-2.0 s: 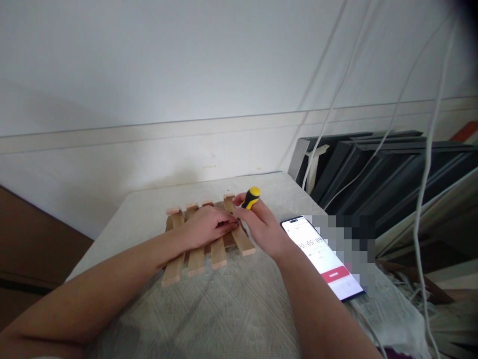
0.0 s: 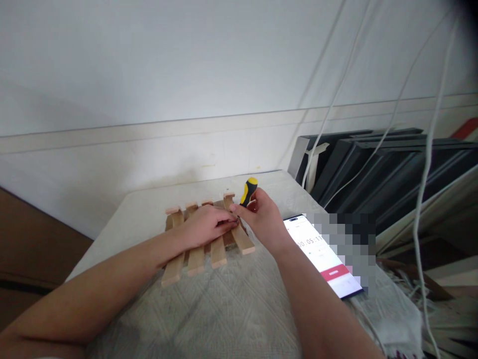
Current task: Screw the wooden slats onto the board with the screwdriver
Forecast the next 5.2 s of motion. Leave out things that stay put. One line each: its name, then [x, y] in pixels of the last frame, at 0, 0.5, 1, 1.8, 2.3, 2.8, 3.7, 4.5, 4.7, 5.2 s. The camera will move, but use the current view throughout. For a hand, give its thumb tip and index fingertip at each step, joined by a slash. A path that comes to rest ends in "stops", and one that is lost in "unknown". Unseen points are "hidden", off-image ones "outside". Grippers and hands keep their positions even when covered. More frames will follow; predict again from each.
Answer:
yellow and black screwdriver: [247, 194] [240, 191] [242, 191] [243, 189] [244, 194] [245, 192] [248, 191] [236, 190] [243, 192] [249, 196]
right hand: [230, 207]/[241, 203] [237, 203]/[235, 202] [236, 203]/[235, 201] [242, 199]/[240, 195] [234, 204]/[241, 197] [235, 203]/[233, 202] [236, 201]/[240, 204] [233, 207]/[234, 197] [235, 207]/[237, 203] [240, 201]/[236, 202]

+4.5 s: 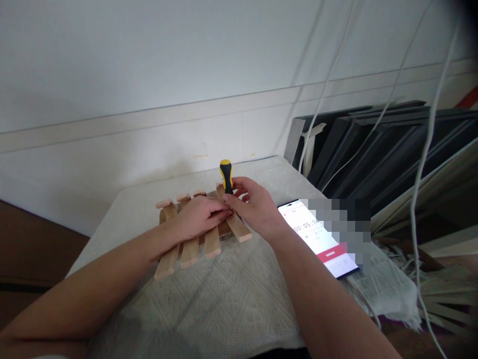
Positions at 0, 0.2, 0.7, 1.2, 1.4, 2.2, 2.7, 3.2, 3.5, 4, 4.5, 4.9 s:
yellow and black screwdriver: [227, 178] [235, 180] [241, 183] [239, 181] [234, 179] [234, 178] [238, 186] [241, 191] [244, 194] [253, 171] [242, 178] [242, 179]
right hand: [225, 196]/[226, 186] [227, 196]/[229, 191] [231, 189]/[228, 191] [230, 189]/[236, 199] [229, 192]/[236, 200] [230, 191]/[234, 193] [229, 195]/[230, 195] [241, 191]/[242, 186] [246, 202]/[247, 196] [246, 179]/[246, 179] [231, 189]/[235, 187] [230, 192]/[233, 189]

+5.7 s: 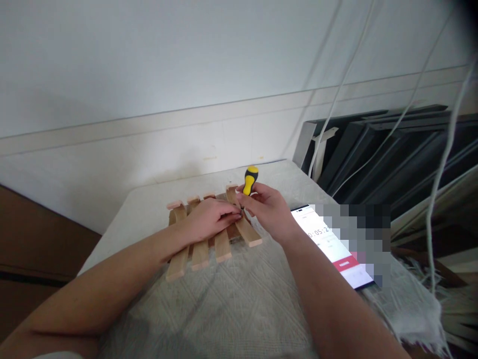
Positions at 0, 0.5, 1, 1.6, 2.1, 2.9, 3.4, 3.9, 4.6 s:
yellow and black screwdriver: [249, 183] [253, 185] [238, 183] [252, 191] [260, 195] [261, 189] [261, 190] [259, 192] [247, 190]
right hand: [236, 196]/[235, 194] [236, 200]/[247, 198] [242, 197]/[235, 184] [246, 193]/[246, 194] [254, 198]/[261, 192] [247, 184]/[246, 197] [243, 187]/[246, 201] [239, 191]/[245, 203] [235, 196]/[236, 207]

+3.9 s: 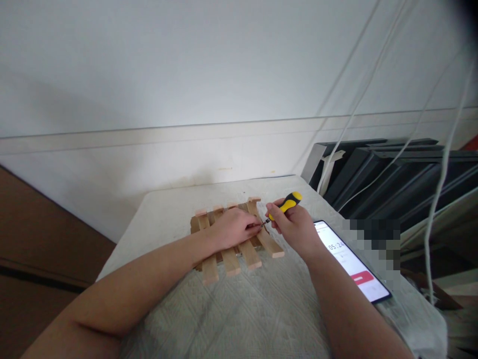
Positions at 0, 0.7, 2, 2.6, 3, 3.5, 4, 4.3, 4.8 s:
yellow and black screwdriver: [285, 205] [274, 203] [280, 202] [275, 197] [276, 199] [279, 201] [283, 201] stops
right hand: [267, 204]/[268, 214] [264, 208]/[262, 217] [271, 209]/[268, 209] [270, 208]/[265, 204] [263, 210]/[271, 207] [262, 212]/[270, 206] [269, 208]/[269, 212] [265, 208]/[269, 208] [265, 210]/[278, 216]

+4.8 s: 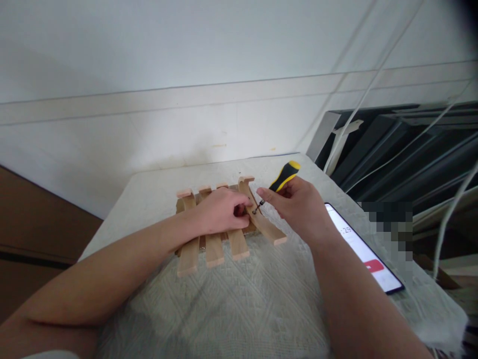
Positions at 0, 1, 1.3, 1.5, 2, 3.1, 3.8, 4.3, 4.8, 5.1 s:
yellow and black screwdriver: [280, 182] [268, 182] [268, 181] [273, 180] [268, 184] [267, 188] [278, 183] [276, 182] [270, 182] [274, 186]
left hand: [245, 218]/[246, 218] [268, 187]/[265, 164] [282, 178]/[278, 172] [279, 180]/[289, 176] [276, 177]/[293, 172] [290, 176]/[283, 168] [291, 183]/[298, 173] [286, 180]/[295, 176] [281, 179]/[306, 167] [283, 186]/[282, 187]
right hand: [258, 191]/[273, 198] [252, 194]/[259, 199] [252, 194]/[261, 204] [257, 194]/[260, 199] [254, 196]/[255, 199] [251, 199]/[266, 200] [257, 195]/[264, 201] [256, 195]/[262, 196] [256, 198]/[260, 192] [253, 201]/[260, 193]

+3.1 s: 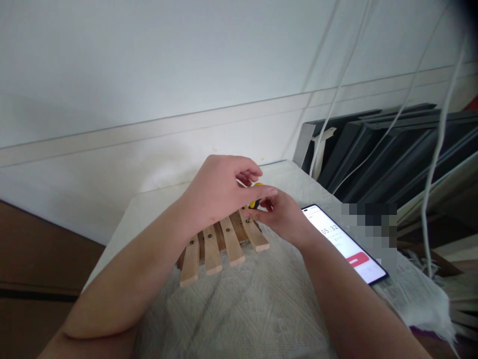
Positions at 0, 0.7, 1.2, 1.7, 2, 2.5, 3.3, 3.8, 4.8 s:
yellow and black screwdriver: [255, 198] [263, 193] [262, 193] [256, 193] [260, 196] [260, 194] [262, 191] [259, 193] [258, 194]
left hand: [269, 188]/[265, 181] [272, 193]/[278, 184] [268, 191]/[276, 187] [264, 190]/[283, 179] [266, 197]/[266, 197] [268, 192]/[272, 190] [270, 191]/[273, 183] [264, 191]/[270, 183] [263, 190]/[264, 182]

